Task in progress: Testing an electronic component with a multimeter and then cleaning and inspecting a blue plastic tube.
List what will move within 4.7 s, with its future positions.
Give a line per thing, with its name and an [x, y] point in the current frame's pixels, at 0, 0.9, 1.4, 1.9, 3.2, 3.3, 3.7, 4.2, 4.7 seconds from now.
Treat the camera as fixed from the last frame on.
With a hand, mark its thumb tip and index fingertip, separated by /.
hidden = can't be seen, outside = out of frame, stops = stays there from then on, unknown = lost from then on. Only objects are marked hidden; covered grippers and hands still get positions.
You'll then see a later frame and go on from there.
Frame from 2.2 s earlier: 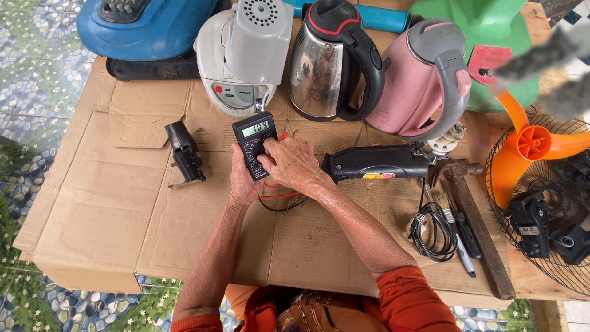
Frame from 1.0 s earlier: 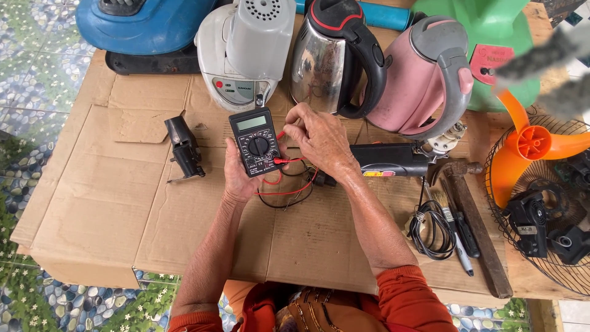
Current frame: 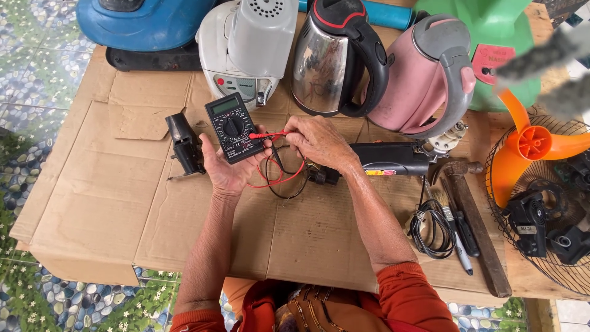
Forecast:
black digital multimeter: [234, 127] [230, 128] [221, 128] [190, 127] [230, 139] stops
red and black test leads: [281, 166] [281, 168] [278, 172] [268, 164] [281, 171] [282, 171] [282, 171] [281, 173] [272, 158]
left hand: [198, 137]/[249, 121] [205, 134]/[248, 120] [198, 135]/[242, 111] [169, 138]/[204, 106] [221, 134]/[222, 133] [222, 138]/[219, 132] [229, 142]/[223, 137] [258, 142]/[257, 124] [231, 127]/[236, 122]
right hand: [285, 138]/[290, 141] [282, 134]/[279, 140] [269, 149]/[271, 154] [270, 169]/[272, 166] [274, 141]/[278, 146] [274, 142]/[278, 146] [268, 136]/[271, 142] [260, 137]/[260, 130] [288, 162]/[287, 163]

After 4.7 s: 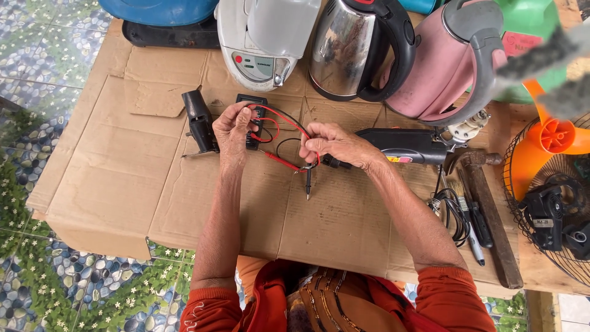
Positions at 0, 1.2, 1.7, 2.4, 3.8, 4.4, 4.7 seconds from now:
red and black test leads: [287, 140] [269, 153] [290, 153] [289, 157] [275, 142] [273, 134] [270, 119]
left hand: [247, 107]/[251, 103] [251, 106]/[255, 104] [276, 126]/[268, 99] [297, 171]/[304, 171] [278, 136]/[270, 136] [243, 87]/[242, 93] [228, 72]/[224, 86]
right hand: [305, 145]/[302, 145] [269, 146]/[264, 151] [296, 137]/[299, 136] [308, 156]/[299, 156] [283, 158]/[284, 115] [283, 146]/[285, 140] [289, 131]/[289, 105]

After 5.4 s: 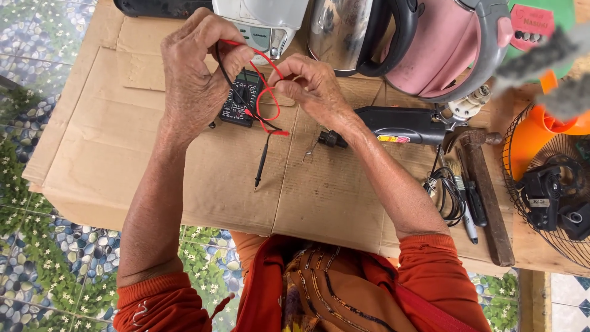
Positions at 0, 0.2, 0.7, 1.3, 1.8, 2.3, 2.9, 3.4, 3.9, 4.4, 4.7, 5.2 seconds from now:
red and black test leads: [256, 92] [259, 83] [260, 75] [250, 90] [270, 84] [277, 91] [255, 111] [231, 116] [239, 111] [244, 112] stops
left hand: [251, 42]/[241, 52] [233, 35]/[222, 45] [219, 17]/[210, 33] [234, 24]/[226, 40] [216, 52]/[165, 5] [248, 128]/[265, 125] [166, 148]/[198, 132] [136, 102]/[149, 102] [221, 91]/[229, 72] [242, 104]/[244, 83] [228, 99]/[233, 79] [242, 116]/[247, 112]
right hand: [276, 84]/[272, 85] [284, 76]/[284, 77] [307, 110]/[300, 107] [252, 134]/[248, 137] [254, 112]/[252, 117] [272, 77]/[265, 78] [288, 46]/[290, 56] [267, 90]/[260, 99] [275, 89]/[245, 98] [251, 90]/[241, 86] [249, 83]/[242, 79] [243, 94]/[237, 78]

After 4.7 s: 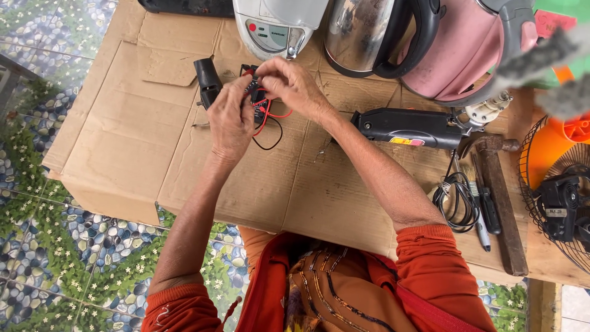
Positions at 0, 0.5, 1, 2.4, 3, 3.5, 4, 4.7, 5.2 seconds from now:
red and black test leads: [263, 108] [261, 112] [246, 123] [243, 154] stops
short black plastic joint piece: [209, 87] [209, 87] [209, 87] [209, 87] [186, 79] [292, 109] [297, 94] [260, 95] [265, 100]
left hand: [243, 97]/[249, 77] [256, 113]/[262, 110] [257, 147]/[262, 134] [214, 114]/[198, 100] [183, 91]/[173, 88] [280, 137]/[274, 113] [298, 115]/[288, 99] [264, 121]/[250, 105] [352, 142]/[347, 121]
right hand: [265, 81]/[258, 76] [258, 92]/[253, 76] [248, 116]/[237, 102] [314, 133]/[309, 135] [434, 171]/[432, 166] [412, 172]/[408, 169] [407, 191]/[404, 187] [401, 194]/[397, 190] [381, 191]/[378, 188]

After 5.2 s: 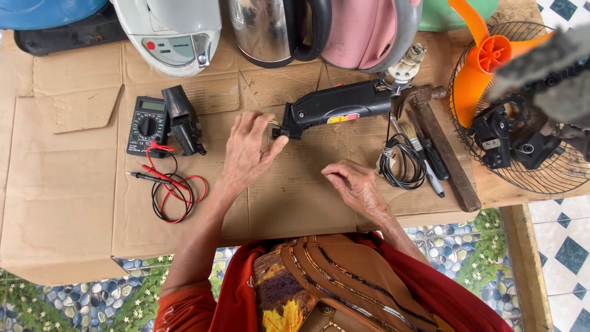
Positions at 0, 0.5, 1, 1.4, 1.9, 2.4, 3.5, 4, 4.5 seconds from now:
long black fan neck housing with sticker: [337, 104] [337, 104] [337, 104] [335, 107] [333, 107] [332, 109] [308, 122] stops
left hand: [284, 137]/[273, 117] [281, 122]/[282, 110] [264, 120]/[270, 119] [260, 122]/[267, 121] [262, 124]/[266, 125] [257, 122]/[263, 124] [259, 120]/[262, 118] stops
right hand: [327, 174]/[323, 172] [355, 186]/[350, 182] [366, 198]/[361, 194] [366, 198]/[362, 194] [363, 200]/[363, 193] [393, 140]/[392, 132] [356, 115]/[361, 104] [309, 30]/outside [370, 21]/outside

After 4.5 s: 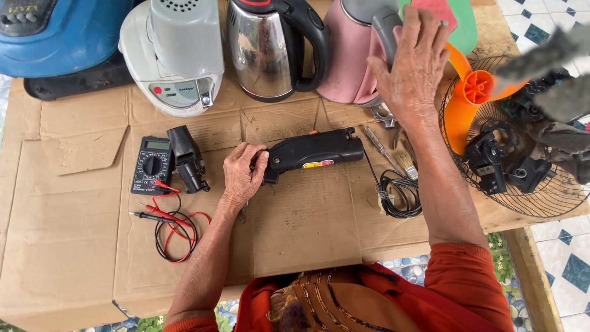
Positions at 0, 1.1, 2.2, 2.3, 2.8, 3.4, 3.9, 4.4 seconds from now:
long black fan neck housing with sticker: [312, 151] [317, 151] [318, 148] [318, 149] [320, 147] [320, 155] [320, 158] [320, 160]
left hand: [264, 151]/[265, 149] [267, 151]/[268, 148] [269, 148]/[272, 146] [269, 148]/[272, 146] [267, 147]/[268, 145] [286, 172]/[273, 150] [287, 178]/[284, 149] [282, 173]/[290, 161]
right hand: [368, 57]/[406, 8] [384, 43]/outside unknown

